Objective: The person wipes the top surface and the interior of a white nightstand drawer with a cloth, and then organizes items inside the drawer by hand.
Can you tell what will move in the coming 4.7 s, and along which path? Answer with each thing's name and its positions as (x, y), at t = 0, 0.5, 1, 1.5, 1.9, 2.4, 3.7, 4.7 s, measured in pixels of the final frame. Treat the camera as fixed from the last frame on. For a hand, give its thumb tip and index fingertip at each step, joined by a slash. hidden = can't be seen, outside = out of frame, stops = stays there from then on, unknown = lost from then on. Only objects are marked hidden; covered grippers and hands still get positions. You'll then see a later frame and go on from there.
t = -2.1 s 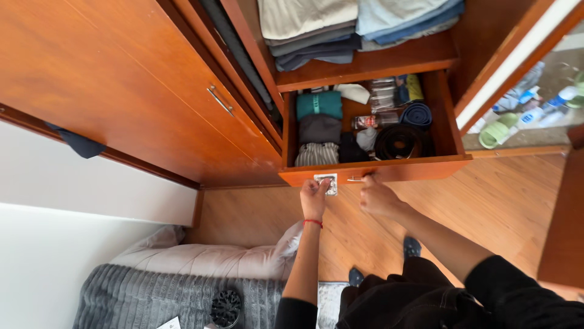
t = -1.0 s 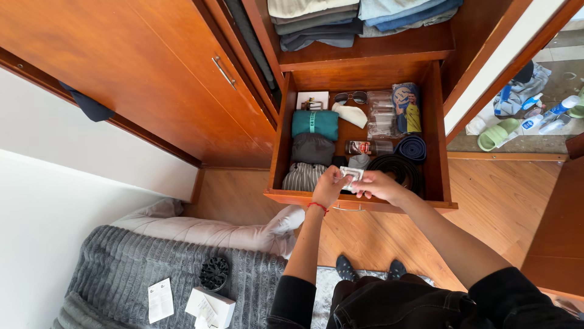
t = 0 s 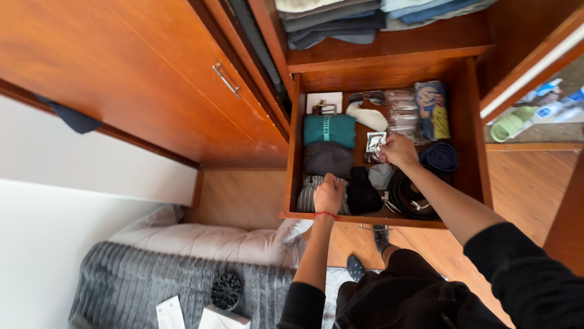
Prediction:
small white printed packet: (376, 143) (360, 130) stops
clear zip bag of small bottles: (401, 114) (401, 114) (401, 114) (401, 114) (405, 113) (420, 89) (443, 250) outside
blue and yellow printed pouch: (433, 111) (433, 111) (433, 111) (436, 111) (439, 112) hidden (514, 182) hidden
left hand: (343, 182)/(334, 184) (344, 184)/(336, 189) (345, 183)/(337, 187) (344, 182)/(335, 189) (342, 181)/(335, 187) (347, 178)/(336, 184) (419, 241)/(415, 242) outside
right hand: (381, 147)/(384, 145) (361, 140)/(360, 142) (390, 140)/(405, 122) (414, 143)/(421, 127) (418, 139)/(411, 119) (441, 91)/(436, 95) (438, 260)/(436, 248) outside

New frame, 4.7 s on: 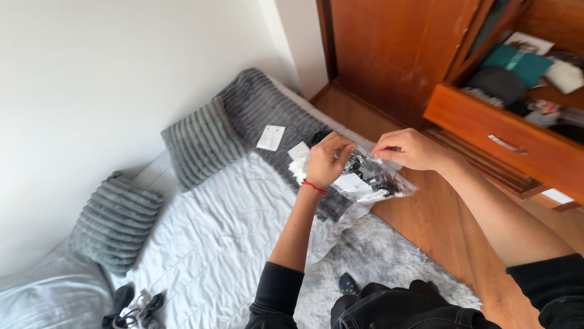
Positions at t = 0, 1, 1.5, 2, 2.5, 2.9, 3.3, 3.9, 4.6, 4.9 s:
clear zip bag of small bottles: (372, 177) (331, 168) (355, 173) (362, 144) (359, 148) (355, 150) (358, 154) (354, 149) (370, 156) (380, 150)
left hand: (353, 147)/(350, 145) (315, 144)/(313, 144) (329, 134)/(328, 134) (351, 128)/(348, 126) (351, 121)/(348, 120) (354, 125)/(351, 125) (348, 124)/(346, 125) (332, 117)/(329, 118) (352, 120)/(352, 119) (380, 141)/(354, 137)
right hand: (380, 157)/(377, 156) (341, 170)/(343, 152) (370, 143)/(372, 133) (378, 134)/(374, 126) (372, 134)/(374, 126) (365, 144)/(366, 139) (368, 144)/(370, 141) (385, 152)/(387, 152) (386, 152)/(381, 155) (386, 147)/(387, 145)

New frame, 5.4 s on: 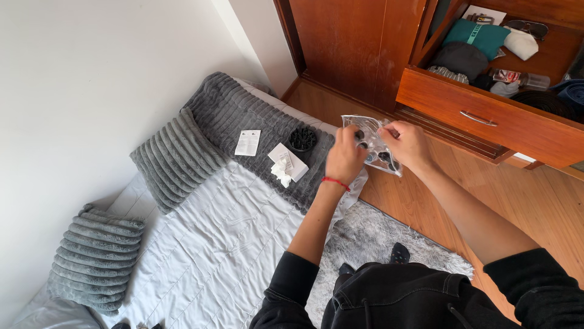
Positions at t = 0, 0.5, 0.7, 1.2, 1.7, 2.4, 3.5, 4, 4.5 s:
clear zip bag of small bottles: (372, 144) (376, 139) (377, 128) (367, 147) (377, 160) (377, 154) (375, 153) (373, 141) (383, 132)
left hand: (360, 149)/(354, 130) (368, 139)/(356, 133) (383, 164)/(369, 155) (343, 137)/(343, 135) (346, 131)/(346, 127) (352, 122)/(354, 121) (346, 118)/(347, 118) (348, 111)/(350, 111) (354, 98)/(356, 96)
right hand: (380, 131)/(383, 132) (390, 122)/(390, 130) (391, 120)/(391, 125) (379, 130)/(385, 124) (362, 134)/(356, 124) (374, 127)/(371, 128) (378, 133)/(374, 131) (397, 129)/(394, 126) (431, 133)/(424, 113)

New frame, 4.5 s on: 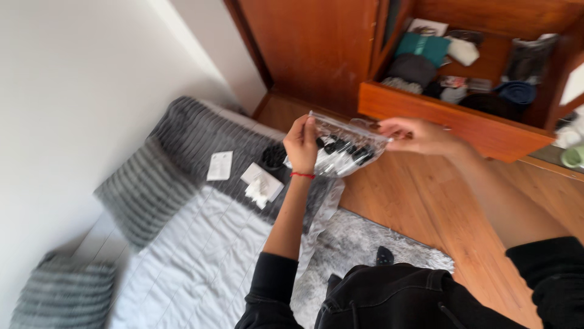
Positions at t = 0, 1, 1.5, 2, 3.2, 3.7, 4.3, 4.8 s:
wooden wardrobe drawer: (461, 87) (461, 87) (461, 87) (465, 69) (487, 38) (479, 37) hidden hidden
clear zip bag of small bottles: (345, 148) (519, 83) (517, 57) (510, 58) hidden hidden hidden hidden
left hand: (311, 120)/(314, 117) (426, 80)/(420, 81) (416, 85)/(414, 83) (431, 98)/(427, 82) (422, 63)/(426, 53) (418, 80)/(413, 75) (354, 170)/(350, 172) outside
right hand: (389, 146)/(380, 126) (539, 89)/(530, 95) (529, 70)/(523, 77) (508, 78)/(543, 74) (480, 55)/(478, 66) (488, 19)/(482, 28) (345, 142)/(342, 146) (328, 311)/(323, 307)

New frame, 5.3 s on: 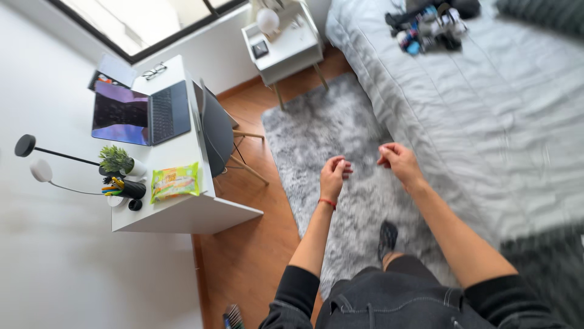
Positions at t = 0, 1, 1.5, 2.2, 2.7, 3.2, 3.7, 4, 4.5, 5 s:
left hand: (341, 162)/(344, 158) (264, 109)/(265, 107) (275, 51)/(279, 51) (352, 8)/(358, 8) (397, 92)/(404, 101) (441, 182)/(448, 192) (565, 179)/(573, 190) (578, 184)/(582, 193) (580, 174)/(578, 178) outside/(581, 195)
right hand: (383, 148)/(380, 151) (295, 83)/(293, 84) (320, 48)/(319, 46) (401, 39)/(404, 36) (412, 156)/(422, 160) (438, 260)/(443, 257) (545, 295)/(547, 293) outside/(583, 273) outside outside

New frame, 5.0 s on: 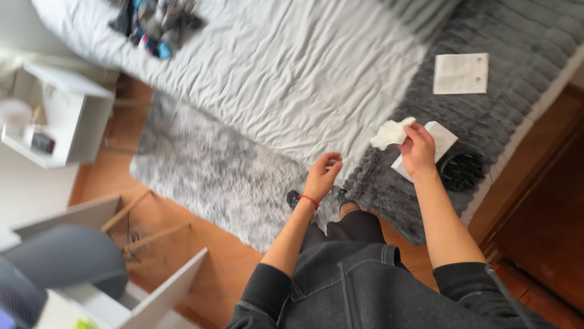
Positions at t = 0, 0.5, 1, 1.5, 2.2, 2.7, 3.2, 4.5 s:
white cleaning cloth: (391, 133) (273, 156) (208, 195) (138, 209) (59, 174) (38, 153) (31, 135) (53, 134)
left hand: (341, 163)/(340, 155) (259, 174)/(257, 158) (205, 212)/(200, 195) (126, 234)/(128, 224) (68, 206)/(73, 202) (34, 197)/(35, 193) (32, 164)/(26, 164) (48, 153)/(50, 152)
right hand: (411, 131)/(409, 126) (292, 149)/(287, 142) (201, 194)/(190, 202) (117, 204)/(112, 211) (29, 175)/(31, 177) (7, 151)/(14, 151) (11, 131)/(14, 135) (46, 139)/(39, 128)

